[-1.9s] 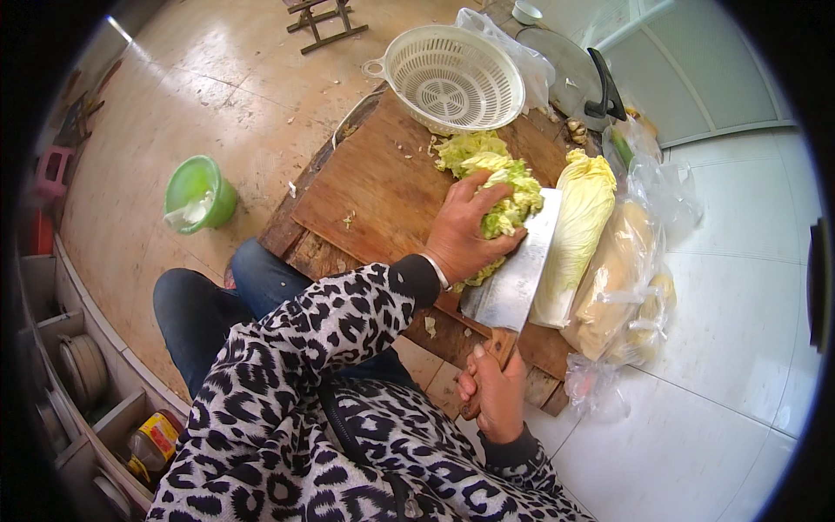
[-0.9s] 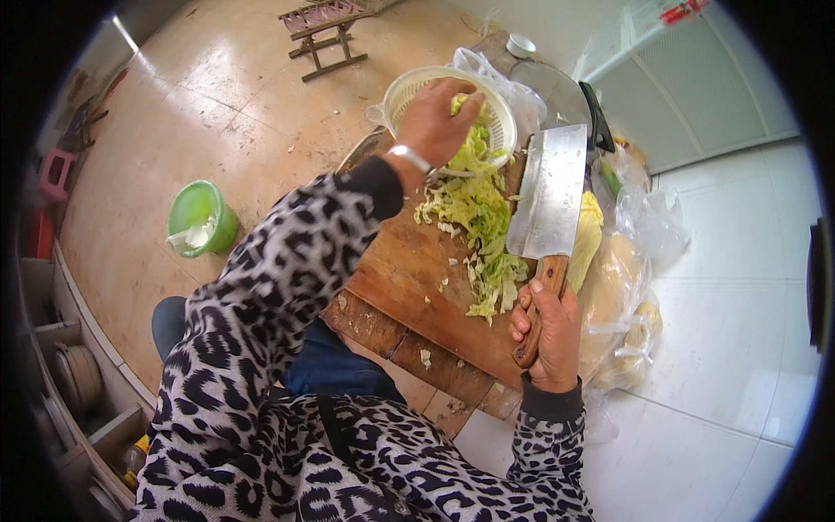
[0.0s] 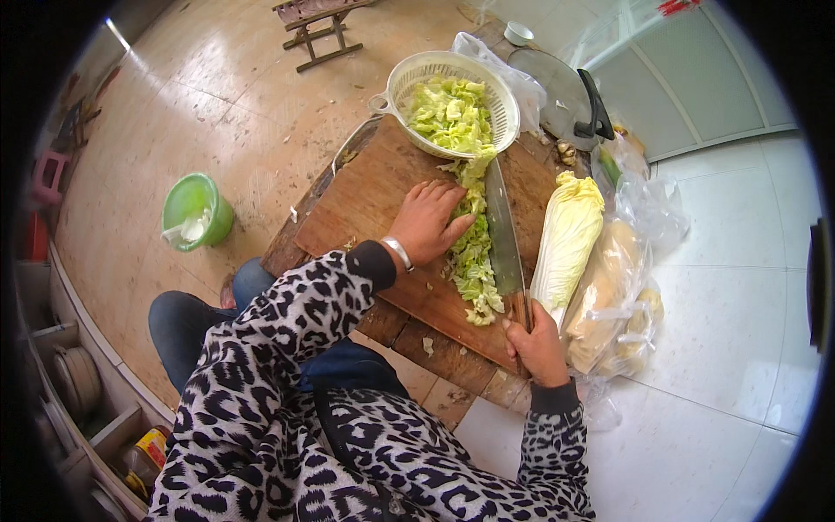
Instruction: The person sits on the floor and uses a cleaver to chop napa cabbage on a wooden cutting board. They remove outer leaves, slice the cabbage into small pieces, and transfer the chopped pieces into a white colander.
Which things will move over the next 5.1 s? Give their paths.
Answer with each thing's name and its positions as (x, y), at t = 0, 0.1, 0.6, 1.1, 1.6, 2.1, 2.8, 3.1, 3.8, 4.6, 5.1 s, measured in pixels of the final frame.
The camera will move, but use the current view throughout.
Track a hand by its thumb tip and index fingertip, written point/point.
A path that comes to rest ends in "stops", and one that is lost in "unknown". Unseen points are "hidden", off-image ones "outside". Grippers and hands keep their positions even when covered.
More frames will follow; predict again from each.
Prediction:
cleaver with wooden handle: (508, 248) (510, 256) (524, 324) (494, 300) (524, 266) (531, 176) (524, 228) (527, 235) (524, 225) (494, 267) (502, 312)
left hand: (469, 216)/(461, 188) (464, 212)/(454, 190) (486, 205)/(472, 174) (498, 257)/(475, 223) (530, 219)/(516, 185) (486, 89)/(459, 71) (488, 218)/(492, 182) (481, 218)/(498, 198) (459, 109)/(454, 96) (455, 241)/(454, 202) (431, 224)/(412, 185)
right hand: (508, 322)/(510, 313) (511, 330)/(515, 323) (497, 386)/(504, 386) (450, 349)/(455, 349) (464, 326)/(470, 327) (502, 226)/(510, 230) (510, 290)/(518, 287) (512, 292)/(521, 290) (521, 288)/(527, 279) (492, 345)/(502, 335) (479, 373)/(482, 366)

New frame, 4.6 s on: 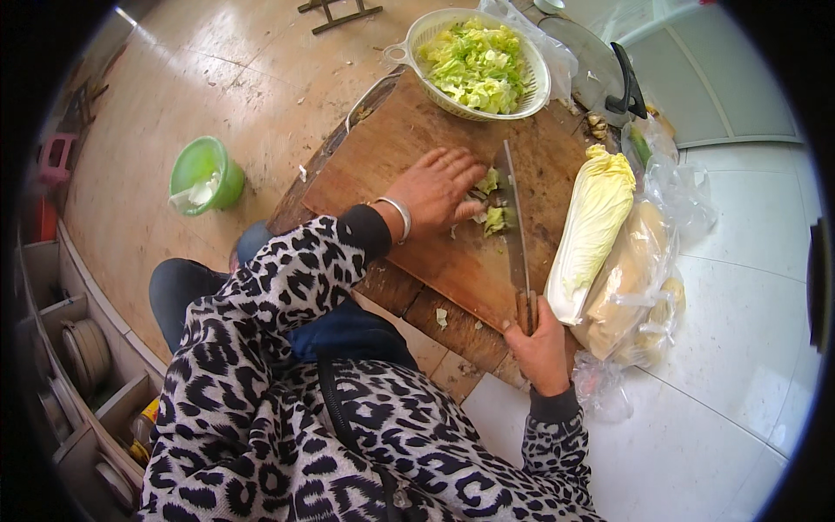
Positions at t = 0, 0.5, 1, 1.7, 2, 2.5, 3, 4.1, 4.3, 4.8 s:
cleaver with wooden handle: (517, 238) (522, 288) (466, 256) (551, 206) (506, 236) (495, 244) stops
left hand: (477, 207)/(477, 166) (452, 188)/(432, 145) (488, 214)/(473, 167) (452, 82)/(450, 55) (374, 174)/(373, 153) (377, 181)/(371, 166) (368, 195)/(361, 171) (352, 202)/(350, 178) stops
right hand: (509, 321)/(520, 311) (493, 350)/(497, 343) (421, 330)/(430, 323) (508, 283)/(512, 285) (494, 307)/(512, 310) (489, 314)/(509, 308) (513, 329)/(532, 317) (612, 373)/(618, 368) (620, 370)/(620, 363) (569, 376)/(576, 371)

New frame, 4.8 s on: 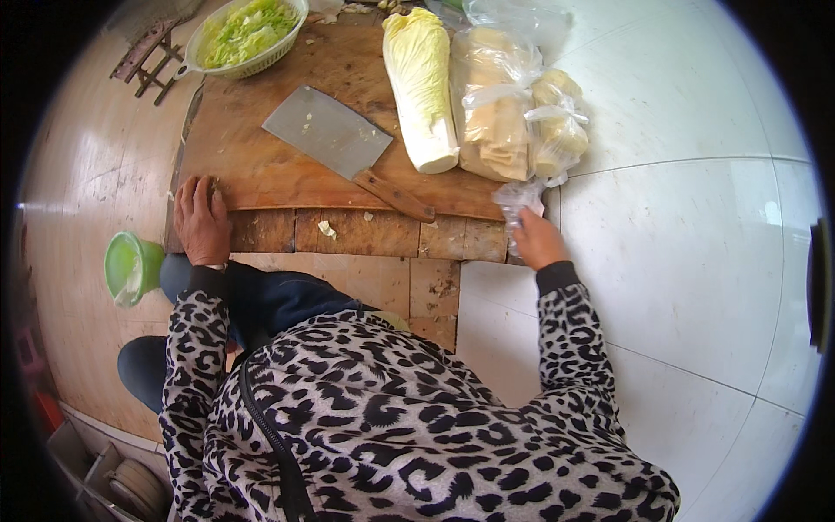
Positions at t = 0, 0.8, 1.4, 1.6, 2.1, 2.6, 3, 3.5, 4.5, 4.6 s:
knotted clear bag of pale food chunks: (557, 125) (551, 112) (542, 20) (481, 8) outside stops
cut stem half of napa cabbage: hidden hidden hidden hidden hidden hidden hidden (583, 107) (200, 251) (183, 275)
thin translucent white plastic bag: hidden hidden (545, 105) (545, 105) (554, 103) (567, 76) (559, 103) (564, 43) stops
left hand: (215, 193)/(204, 175) (213, 198)/(203, 179) (213, 199)/(203, 181) (213, 200)/(203, 181) (212, 199)/(203, 180) (212, 201)/(203, 182) (215, 199)/(204, 181) (216, 199)/(204, 180) (215, 309)/(189, 267) (191, 316)/(186, 281)
right hand: (517, 227)/(523, 220) (550, 111)/(569, 110) (561, 7)/(572, 5) (535, 27)/(540, 28) (543, 138)/(555, 137) (552, 116)/(549, 115) (530, 125)/(543, 125) (581, 99)/(575, 100) (224, 210)/(213, 208) (199, 256)/(184, 225)

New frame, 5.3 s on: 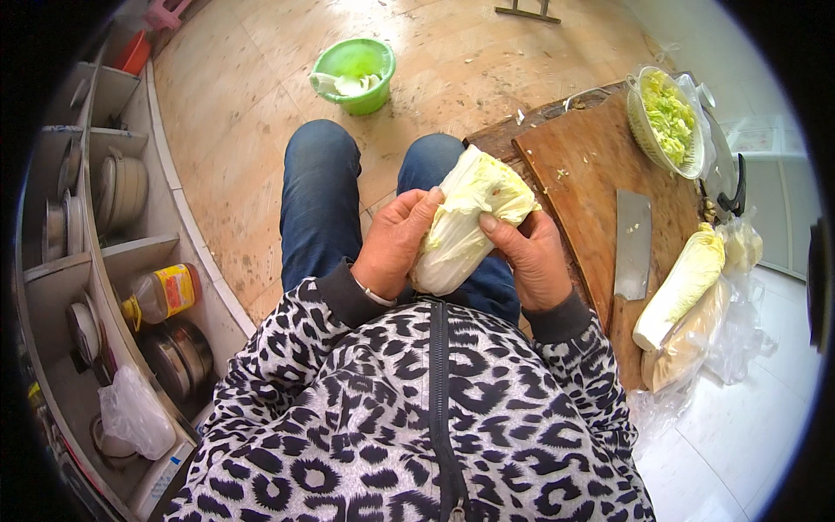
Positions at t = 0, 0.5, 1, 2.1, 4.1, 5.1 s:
cut stem half of napa cabbage: (470, 218) (442, 225) (424, 226) (391, 217) (359, 219) (376, 239)
left hand: (431, 189)/(450, 205) (426, 196)/(434, 200) (401, 194)/(417, 204) (355, 201)/(368, 205) (339, 216)/(353, 187) (353, 236)/(384, 205)
right hand: (483, 217)/(483, 189) (448, 207)/(466, 181) (442, 206)/(441, 177) (414, 229)/(436, 188) (423, 239)/(417, 230) (400, 261)/(393, 233)

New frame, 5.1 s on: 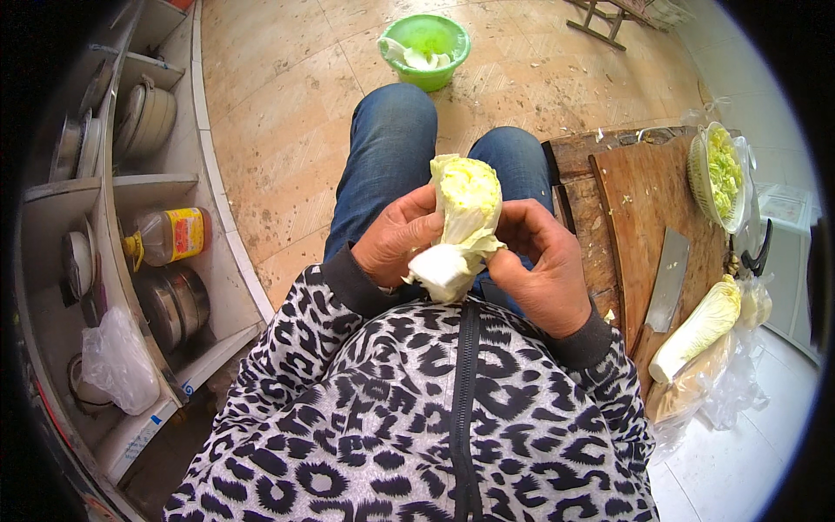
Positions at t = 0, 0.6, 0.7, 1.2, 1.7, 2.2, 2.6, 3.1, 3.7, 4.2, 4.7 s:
cut stem half of napa cabbage: (463, 219) (472, 227) (475, 225) (477, 232) (473, 229) (466, 226) (460, 225) (470, 234) (466, 231) (493, 238) (523, 246)
left hand: (443, 211)/(470, 186) (482, 274)/(476, 197) (487, 280)/(478, 197) (484, 283)/(478, 196) (452, 234)/(488, 209) (438, 225)/(473, 195) (452, 231)/(476, 204) (475, 264)/(488, 229) (474, 259)/(486, 219) (500, 259)/(504, 233) (506, 257)/(503, 209)
right hand: (488, 249)/(485, 218) (501, 245)/(493, 226) (504, 243)/(501, 227) (502, 241)/(506, 229) (509, 234)/(499, 225) (499, 259)/(490, 242) (476, 297)/(479, 283) (517, 252)/(517, 241) (492, 257)/(497, 240) (518, 278)/(518, 249) (529, 253)/(526, 214)

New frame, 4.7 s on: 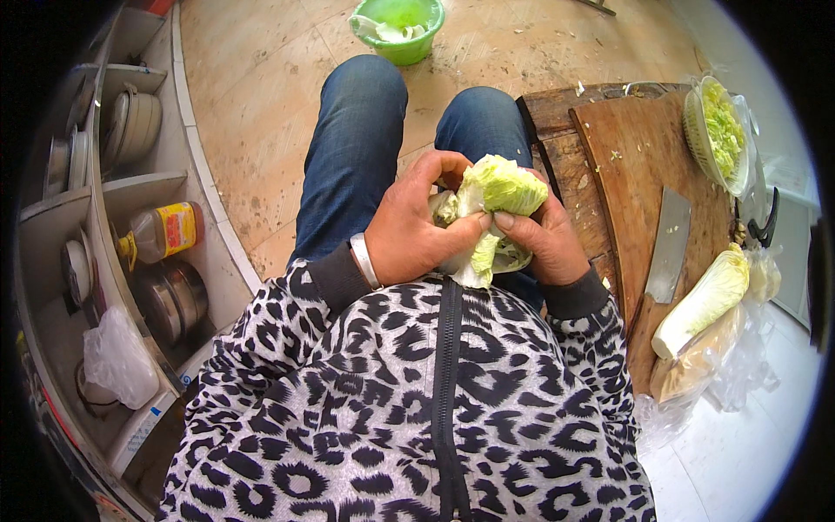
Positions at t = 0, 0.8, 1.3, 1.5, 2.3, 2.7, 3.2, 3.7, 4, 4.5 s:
cleaver with wooden handle: (665, 261) (665, 261) (665, 261) (665, 261) (665, 261) (659, 260) (682, 265) (652, 206) (653, 190) (663, 201)
cut stem half of napa cabbage: (493, 206) (510, 214) (516, 225) (519, 230) (616, 187) (627, 182) (624, 180) stops
left hand: (474, 220)/(468, 168) (473, 213)/(472, 186) (469, 211)/(461, 197) (450, 218)/(455, 198) (591, 211)/(607, 160) (611, 205)/(637, 164) (612, 205)/(635, 182) (614, 208)/(633, 193) (611, 206)/(632, 188) (618, 204)/(633, 188)
right hand: (498, 214)/(496, 173) (504, 228)/(516, 186) (521, 238)/(534, 195) (533, 240)/(546, 200) (628, 197)/(628, 185) (630, 306)/(660, 293) (652, 316)/(674, 301) (653, 292)/(669, 266) (650, 266)/(665, 241) (662, 279)/(675, 256)

